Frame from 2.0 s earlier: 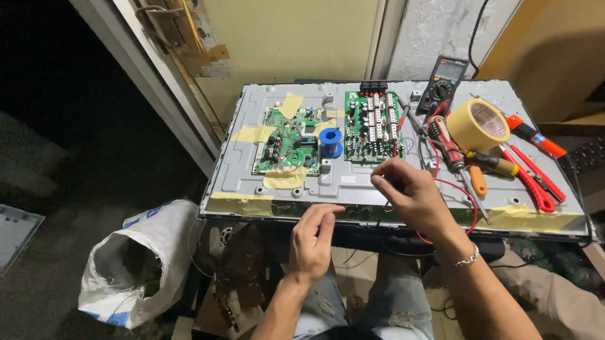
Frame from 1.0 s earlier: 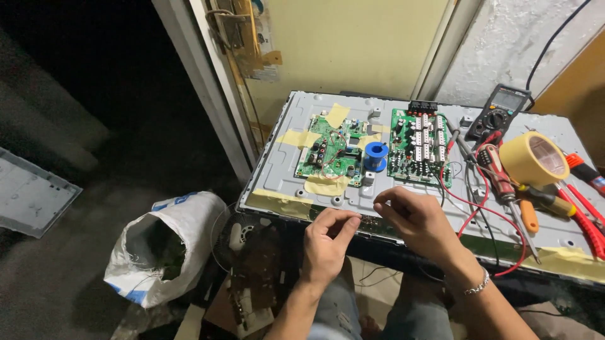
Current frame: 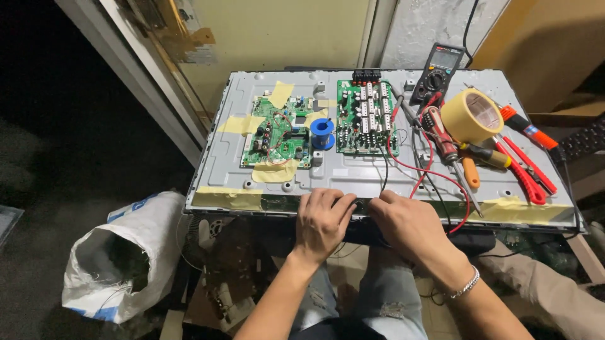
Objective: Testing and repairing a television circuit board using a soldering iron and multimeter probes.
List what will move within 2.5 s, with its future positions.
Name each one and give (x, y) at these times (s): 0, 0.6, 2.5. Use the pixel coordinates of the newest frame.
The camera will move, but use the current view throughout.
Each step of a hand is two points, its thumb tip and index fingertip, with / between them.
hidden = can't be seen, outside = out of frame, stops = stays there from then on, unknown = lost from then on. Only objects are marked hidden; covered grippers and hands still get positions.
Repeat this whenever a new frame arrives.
left hand: (354, 203)/(352, 198) (352, 205)/(350, 200) (338, 202)/(334, 195)
right hand: (374, 212)/(376, 214) (367, 225)/(360, 227) (339, 201)/(336, 197)

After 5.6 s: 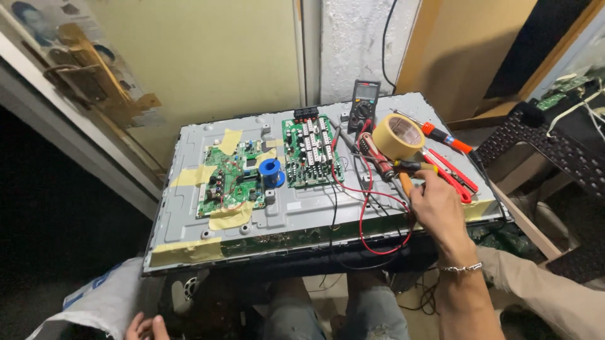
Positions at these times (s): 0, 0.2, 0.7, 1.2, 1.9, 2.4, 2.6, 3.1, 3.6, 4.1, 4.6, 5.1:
orange-handled brush: (405, 180) (404, 179) (405, 174) (404, 166) (385, 163) (366, 195) (346, 233) (266, 241) (238, 252) (204, 278) (197, 281) (237, 274)
yellow and black screwdriver: (416, 166) (416, 166) (416, 166) (416, 166) (416, 166) (416, 166) (416, 166) (416, 166) (426, 187) (417, 203) (412, 164) (352, 147)
left hand: (158, 315)/(138, 315) (163, 313)/(145, 310) (175, 307)/(155, 304) (183, 300)/(167, 295) (176, 296)/(168, 292) (272, 262)/(267, 247) (281, 259)/(276, 244) (274, 259)/(257, 240) (250, 275)/(235, 254) (217, 308)/(208, 282) (212, 309)/(204, 287) (243, 297)/(240, 276)
right hand: (415, 188)/(416, 176) (401, 188)/(415, 190) (409, 185)/(413, 178) (393, 175)/(402, 169) (398, 157)/(405, 150) (354, 191)/(354, 191) (329, 237)/(329, 234) (334, 260)/(330, 219) (423, 210)/(413, 195) (429, 200)/(408, 188) (417, 176)/(412, 165) (353, 149)/(350, 145)

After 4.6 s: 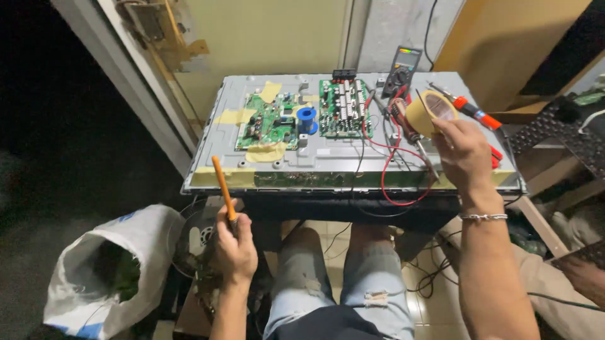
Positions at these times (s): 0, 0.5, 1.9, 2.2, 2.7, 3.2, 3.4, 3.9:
orange-handled brush: (228, 200) (262, 205) (340, 157) (342, 152) (312, 169) (425, 131) (458, 102) (363, 104)
yellow and black screwdriver: (437, 121) (380, 103) (375, 126) stops
left hand: (241, 219)/(234, 204) (266, 217)/(264, 204) (274, 183)/(250, 161) (273, 184)/(250, 161) (273, 184)/(248, 159) (262, 195)/(236, 171) stops
right hand: (438, 135)/(436, 123) (381, 108)/(379, 105) (321, 149)/(319, 148) (328, 144)/(323, 137) (297, 166)/(290, 155) (422, 118)/(402, 131) (454, 94)/(440, 100) (378, 78)/(385, 76)

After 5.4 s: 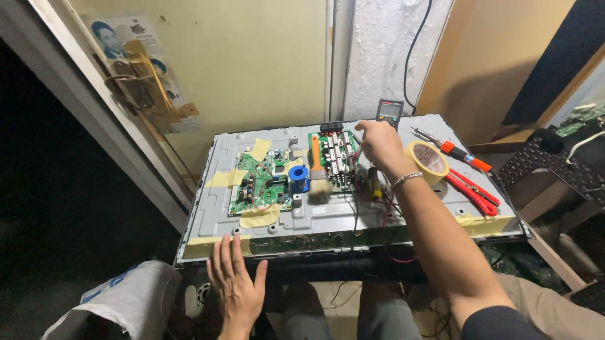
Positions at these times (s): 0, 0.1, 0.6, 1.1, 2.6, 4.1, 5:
red multimeter probe: (359, 148) (361, 144) (358, 120) (351, 139) (307, 187) (308, 206) (307, 204)
gray multimeter probe with black lead: hidden (365, 146) (368, 122) hidden (243, 215) (252, 217) (252, 219)
left hand: (265, 263)/(235, 237) (264, 263)/(236, 237) (265, 263)/(236, 236) (264, 263)/(234, 237) (255, 200)/(252, 198) (263, 204)/(261, 201) (264, 205)/(261, 203)
right hand: (374, 141)/(356, 129) (378, 145)/(357, 143) (350, 114)/(361, 123) (366, 146)/(362, 147) (281, 187)/(281, 183) (280, 197)/(280, 192) (279, 198)/(279, 192)

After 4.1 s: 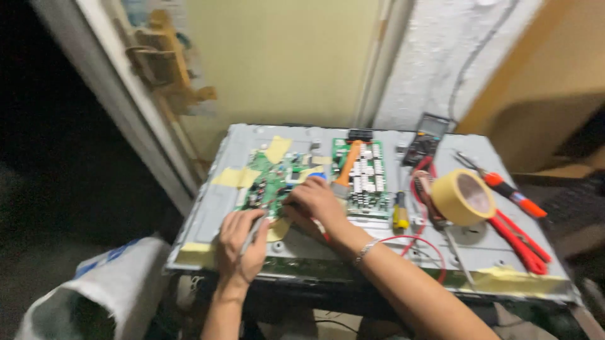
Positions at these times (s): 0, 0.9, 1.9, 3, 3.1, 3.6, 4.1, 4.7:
red multimeter probe: (317, 225) (316, 223) (312, 216) (315, 213) (318, 216) (315, 216) (312, 215) (327, 190)
right hand: (287, 209)/(287, 203) (286, 210)/(287, 204) (288, 211)/(289, 209) (291, 209)/(291, 204) (292, 210)/(290, 206) (294, 208)/(294, 205) (290, 212)/(292, 208) (301, 184)/(302, 179)

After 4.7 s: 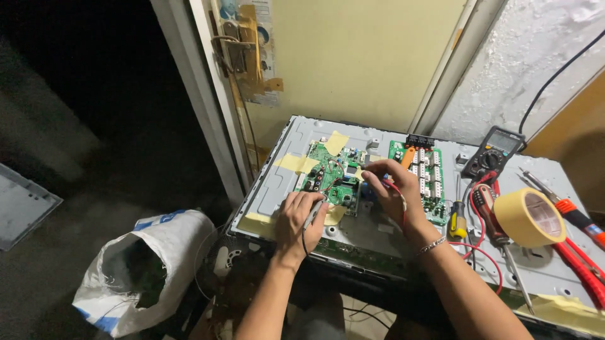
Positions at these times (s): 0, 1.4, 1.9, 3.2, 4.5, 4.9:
red multimeter probe: (388, 182) (370, 161) stops
gray multimeter probe with black lead: (313, 212) (314, 214) (316, 213) (317, 179) (321, 182) (322, 182)
left hand: (327, 203)/(322, 201) (327, 204)/(322, 201) (328, 205)/(323, 202) (332, 176)/(329, 175) stops
right hand: (362, 173)/(364, 169) (348, 166)/(346, 162) (352, 165)/(350, 165) (352, 162)/(350, 163) (354, 163)/(352, 165) (356, 159)/(352, 165)

